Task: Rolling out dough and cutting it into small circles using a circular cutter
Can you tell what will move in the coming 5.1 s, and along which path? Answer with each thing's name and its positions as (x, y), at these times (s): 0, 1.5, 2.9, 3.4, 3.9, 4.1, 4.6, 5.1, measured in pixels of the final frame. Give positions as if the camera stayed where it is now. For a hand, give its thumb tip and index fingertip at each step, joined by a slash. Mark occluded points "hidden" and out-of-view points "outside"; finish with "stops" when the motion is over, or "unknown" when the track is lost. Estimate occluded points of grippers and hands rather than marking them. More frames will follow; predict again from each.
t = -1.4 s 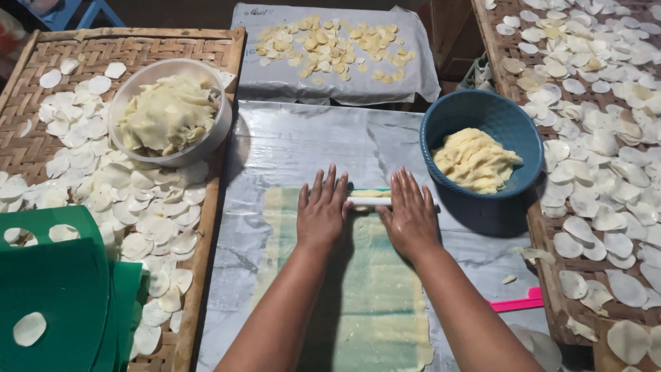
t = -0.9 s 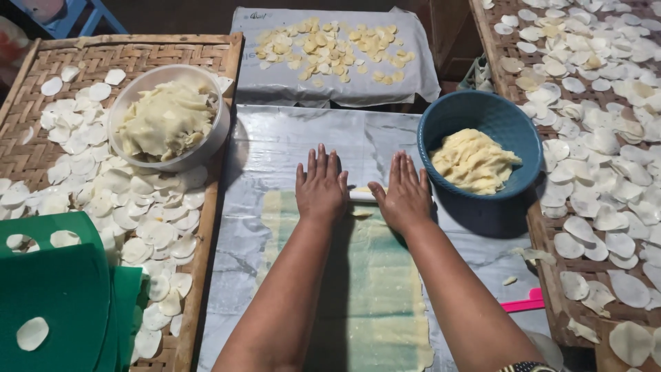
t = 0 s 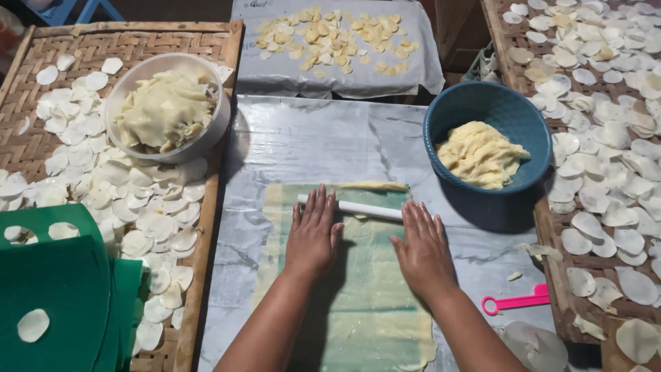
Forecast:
white pipe rolling pin: (364, 210) (365, 185) (370, 208) (369, 205) (371, 177) (370, 182) (364, 189) (361, 195)
left hand: (342, 223)/(333, 193) (347, 160)/(330, 142) (360, 215)/(356, 186) (365, 206)/(365, 181) (378, 179)/(382, 159) (375, 172)/(373, 157) (366, 177)/(357, 157) (363, 185)/(350, 163)
right hand: (390, 237)/(404, 207) (360, 181)/(383, 153) (409, 213)/(408, 197) (403, 198)/(406, 193) (410, 195)/(404, 178) (403, 196)/(403, 176) (379, 212)/(400, 178) (373, 221)/(397, 183)

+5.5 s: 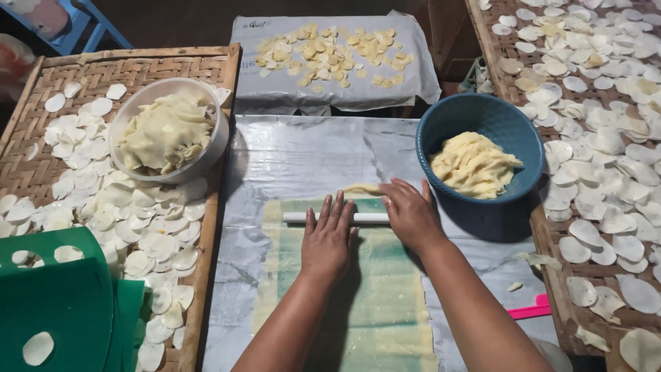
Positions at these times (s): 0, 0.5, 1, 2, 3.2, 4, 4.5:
white pipe rolling pin: (353, 218) (358, 196) (363, 199) (357, 187) (460, 278) (459, 318) (459, 318)
clear plastic cup cutter: (553, 355) (553, 355) (553, 355) (553, 355) (553, 355) (546, 365) outside
left hand: (356, 230)/(351, 201) (350, 199)/(358, 189) (365, 183)/(359, 164) (358, 167)/(344, 145) outside/(314, 350) outside outside/(258, 336)
right hand: (383, 200)/(378, 189) (401, 210)/(395, 198) (384, 199)/(401, 175) (374, 193)/(394, 163) (467, 317)/(478, 296) outside outside

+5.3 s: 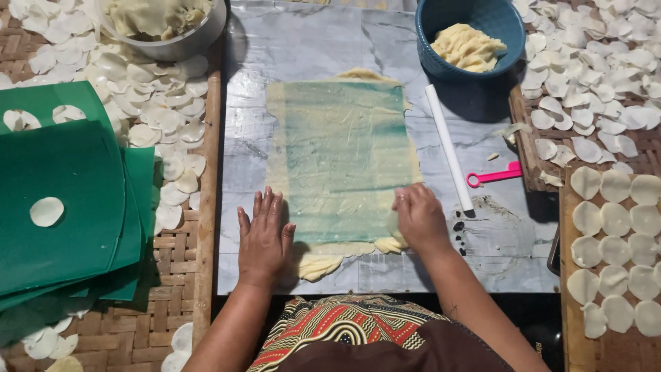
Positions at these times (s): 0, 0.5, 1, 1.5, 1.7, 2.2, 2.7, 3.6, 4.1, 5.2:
clear plastic cup cutter: (403, 221) (400, 222) (402, 221) (405, 189) (403, 186) (399, 190) (393, 184) (392, 149) (392, 156) (390, 129)
left hand: (295, 224)/(278, 193) (295, 223)/(278, 193) (297, 224)/(280, 195) (296, 222)/(279, 195) (296, 222)/(279, 195) (296, 224)/(277, 196) (270, 213)/(256, 187) (274, 198)/(256, 176) stops
right hand: (400, 195)/(398, 209) (392, 192)/(399, 203) (393, 236)/(398, 204) (399, 193)/(403, 168) (390, 193)/(398, 169) (391, 164)/(397, 176) (385, 177)/(390, 169) (385, 156)/(396, 137) (389, 134)/(395, 143) (385, 104)/(392, 114)

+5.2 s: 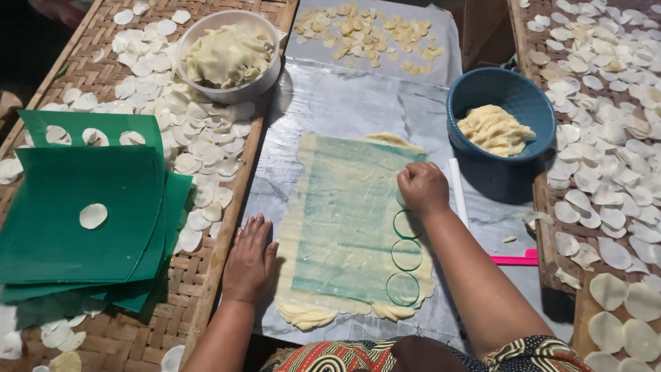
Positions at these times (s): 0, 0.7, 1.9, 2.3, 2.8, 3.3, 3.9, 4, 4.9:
clear plastic cup cutter: (409, 193) (423, 166) (391, 161) (381, 155) (385, 156) (380, 185) (378, 179) (378, 180) (374, 212)
right hand: (402, 173)/(409, 182) (422, 145)/(417, 150) (386, 128)/(385, 132) (371, 133)/(377, 140) (376, 134)/(382, 141) (370, 161)/(376, 168) (366, 159)/(373, 152) (369, 194)/(372, 159) (372, 230)/(375, 188)

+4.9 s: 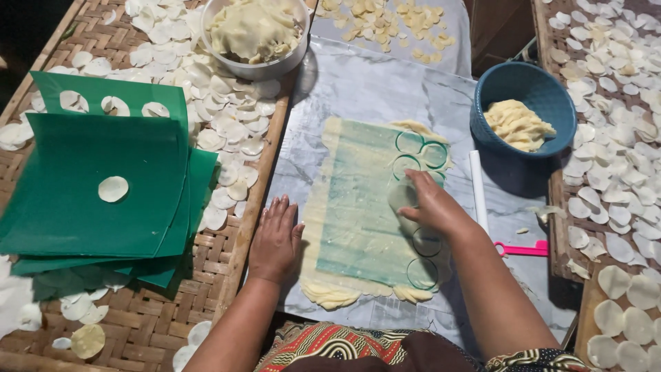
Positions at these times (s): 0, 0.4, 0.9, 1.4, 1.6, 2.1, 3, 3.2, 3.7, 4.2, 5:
clear plastic cup cutter: (405, 196) (406, 199) (405, 197) (404, 193) (404, 194) (405, 197) (416, 239) (412, 233) (403, 230) (400, 228) (407, 263)
right hand: (403, 214)/(407, 174) (407, 164)/(410, 165) (405, 206)/(409, 174) (405, 207)/(407, 172) (403, 207)/(406, 172) (394, 180)/(399, 183) (410, 249)/(422, 218) (407, 244)/(418, 214) (397, 239)/(403, 207) (394, 203)/(398, 214) (403, 279)/(410, 240)

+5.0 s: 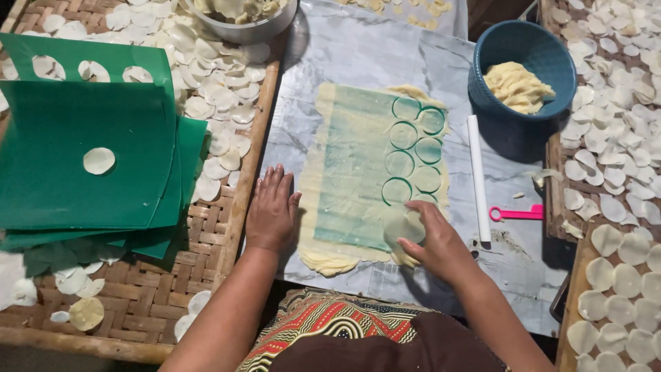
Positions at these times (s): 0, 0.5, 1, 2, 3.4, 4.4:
clear plastic cup cutter: (404, 228) (395, 224) (390, 223) (367, 236) (364, 228) (368, 194)
right hand: (400, 244)/(407, 206) (390, 241)/(395, 205) (385, 198)/(388, 209) (364, 252)/(369, 215) (356, 245)/(355, 213) (352, 204)/(364, 183)

